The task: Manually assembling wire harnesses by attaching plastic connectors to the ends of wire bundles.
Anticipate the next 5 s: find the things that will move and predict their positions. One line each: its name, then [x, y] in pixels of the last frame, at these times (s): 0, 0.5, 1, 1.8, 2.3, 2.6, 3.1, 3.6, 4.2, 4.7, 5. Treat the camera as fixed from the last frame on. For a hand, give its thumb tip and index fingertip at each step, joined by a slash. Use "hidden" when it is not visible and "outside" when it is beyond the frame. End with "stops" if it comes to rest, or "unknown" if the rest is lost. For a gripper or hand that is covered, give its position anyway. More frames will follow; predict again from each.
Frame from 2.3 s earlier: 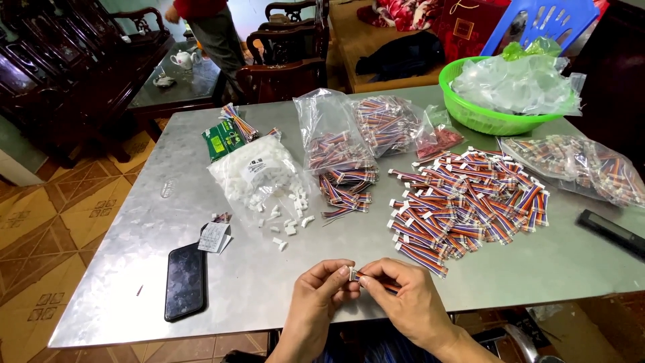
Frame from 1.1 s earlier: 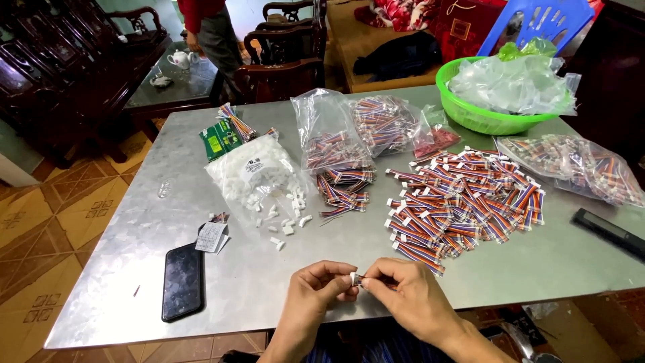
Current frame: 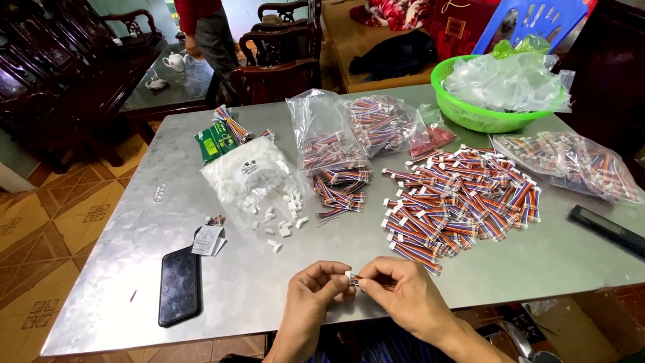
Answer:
multicolored ribbon wire bundle: [375, 283] [369, 285] [374, 284] [368, 282] [365, 281] [367, 281] [364, 280] [365, 280] [362, 290] [374, 304] [377, 306]

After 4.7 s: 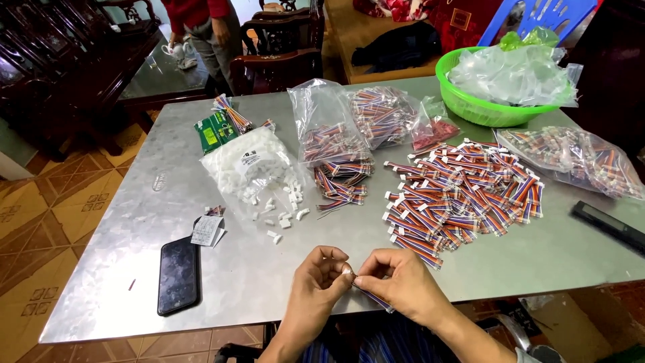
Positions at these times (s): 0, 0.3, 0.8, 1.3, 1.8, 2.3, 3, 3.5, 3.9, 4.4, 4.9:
multicolored ribbon wire bundle: [373, 295] [376, 297] [377, 299] [360, 275] [361, 274] [362, 273] [351, 272] [362, 284] [357, 283] [352, 280] [405, 237]
small white plastic connector: [347, 270] [349, 272] [350, 275] [349, 270] [350, 269] [349, 266] [346, 267] hidden hidden hidden [385, 232]
bunch of loose ribbon wire bundles: [341, 193] [341, 193] [341, 193] [341, 193] [341, 193] [341, 193] [341, 193] [341, 193] [341, 193] [341, 193] [345, 176]
left hand: [350, 274]/[346, 262] [354, 275]/[351, 267] [356, 278]/[354, 271] [349, 271]/[351, 265] [347, 270]/[350, 262] [345, 267]/[348, 258] [345, 264]/[349, 272] [343, 263]/[348, 276] [344, 262]/[346, 275] [341, 262]/[346, 270] [375, 213]/[366, 194]
right hand: [355, 279]/[360, 283] [357, 284]/[365, 286] [357, 286]/[368, 288] [353, 274]/[356, 280] [352, 274]/[354, 281] [350, 275]/[354, 283] [347, 272]/[345, 284] [350, 271]/[354, 280] [349, 273]/[358, 287] [346, 274]/[352, 287] [391, 240]/[398, 236]

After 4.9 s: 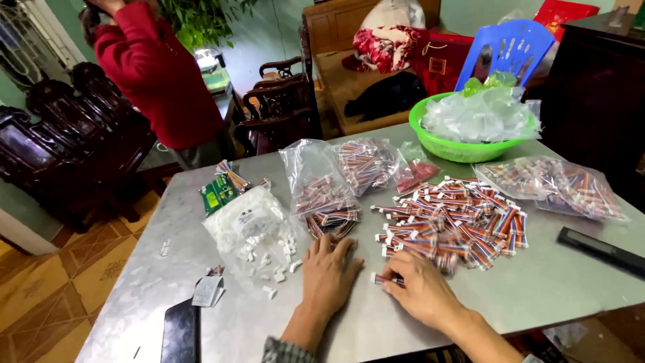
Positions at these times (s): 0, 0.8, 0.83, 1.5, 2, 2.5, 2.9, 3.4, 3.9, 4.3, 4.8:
multicolored ribbon wire bundle: [393, 282] [406, 277] [406, 276] [405, 287] stops
small white plastic connector: [374, 278] [386, 272] stops
multicolored ribbon wire bundle: hidden hidden hidden [369, 275] [357, 303] [355, 327] [360, 353] [339, 322] [352, 314] stops
small white plastic connector: hidden hidden hidden hidden hidden hidden hidden [268, 294] [296, 305] [320, 315] [333, 311]
bunch of loose ribbon wire bundles: [331, 228] [339, 243] [340, 241] [327, 272] stops
left hand: [363, 261]/[353, 243] [344, 252]/[341, 253] [344, 250]/[341, 252] [351, 290]/[333, 261] [356, 327]/[358, 338] [343, 327]/[342, 316] [354, 324]/[353, 327] [338, 315]/[335, 328] [275, 293]/[270, 297] [327, 318]/[327, 309] [331, 310]/[337, 297]
right hand: [382, 286]/[389, 282] [394, 278]/[401, 278] [394, 276]/[401, 277] [367, 290]/[371, 291] [349, 313]/[354, 317] [346, 321]/[356, 330] [345, 334]/[353, 347] [340, 322]/[339, 333] [351, 316]/[352, 324] [350, 314]/[354, 323] [349, 314]/[347, 323]

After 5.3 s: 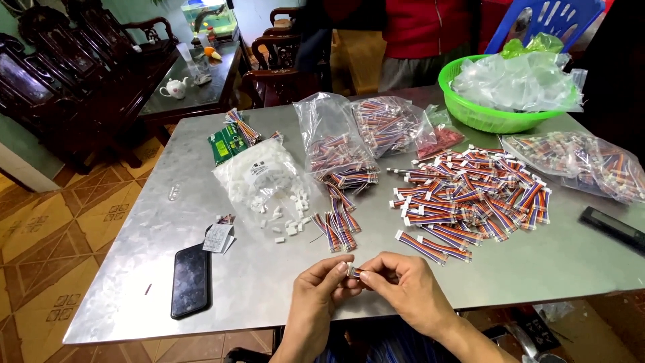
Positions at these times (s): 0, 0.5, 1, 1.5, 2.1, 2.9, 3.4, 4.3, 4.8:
multicolored ribbon wire bundle: [364, 274] [366, 277] [368, 281] [376, 285] [370, 280] [371, 279] [369, 279] [361, 280] [361, 283]
left hand: [347, 266]/[353, 257] [351, 268]/[358, 264] [351, 279]/[359, 271] [352, 278]/[356, 270] [353, 278]/[358, 274] [356, 277]/[360, 273] [354, 275]/[358, 272] [354, 274]/[359, 280] [350, 272]/[352, 283]
right hand: [360, 274]/[357, 282] [363, 274]/[366, 289] [366, 281]/[368, 294] [366, 281]/[368, 292] [364, 281]/[365, 291] [362, 282]/[366, 289] [362, 283]/[365, 290] [355, 282]/[359, 296] [354, 287]/[360, 297]

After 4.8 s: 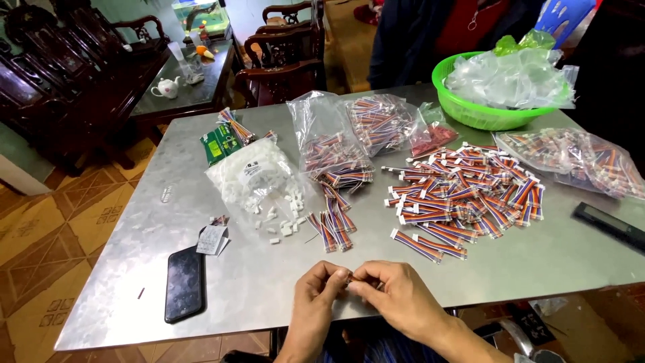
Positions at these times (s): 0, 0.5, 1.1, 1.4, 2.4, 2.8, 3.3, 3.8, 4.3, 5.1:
multicolored ribbon wire bundle: [357, 282] [361, 278] [391, 261] [406, 252] stops
multicolored ribbon wire bundle: hidden hidden [339, 238] [328, 222] [355, 277] [356, 309] [368, 308] [359, 273] [361, 271] [365, 276]
small white plastic connector: hidden hidden hidden hidden [274, 240] [274, 240] [274, 240] [274, 240] [306, 260] [348, 272]
bunch of loose ribbon wire bundles: [335, 229] [335, 229] [335, 229] [343, 203] [344, 223] stops
left hand: [345, 271]/[348, 283] [353, 266]/[355, 279] [333, 223]/[326, 232] [311, 226]/[311, 236] [358, 300]/[340, 277] [351, 286]/[351, 286] [352, 278]/[348, 285] [285, 248]/[278, 235] [317, 261]/[318, 263] [343, 271]/[351, 262]
right hand: [350, 286]/[356, 297] [357, 278]/[364, 291] [364, 260]/[367, 238] [331, 267]/[334, 235] [345, 275]/[359, 289] [342, 293]/[356, 306] [353, 292]/[363, 305] [356, 276]/[359, 285] [358, 272]/[360, 283] [359, 277]/[357, 285]

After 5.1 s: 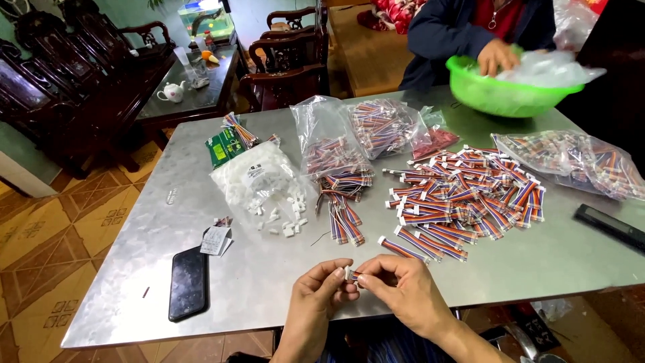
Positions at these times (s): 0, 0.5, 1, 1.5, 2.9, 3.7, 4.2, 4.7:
multicolored ribbon wire bundle: [365, 276] [364, 278] [366, 282] [370, 283] [354, 283] [368, 271] [394, 260] [379, 266]
small white plastic connector: [348, 272] [348, 275] [353, 280] [350, 279] hidden hidden [377, 253] [364, 261]
left hand: [343, 271]/[351, 263] [344, 272]/[352, 265] [349, 278]/[357, 270] [347, 279]/[353, 275] [347, 275]/[353, 287] [363, 262]/[362, 277] [348, 234]/[337, 237] [352, 258]/[359, 256]
right hand: [359, 278]/[357, 285] [360, 277]/[357, 285] [362, 280]/[367, 294] [357, 283]/[356, 290] [354, 282]/[353, 294] [365, 272]/[366, 282] [379, 259]/[385, 270] [367, 267]/[369, 279]

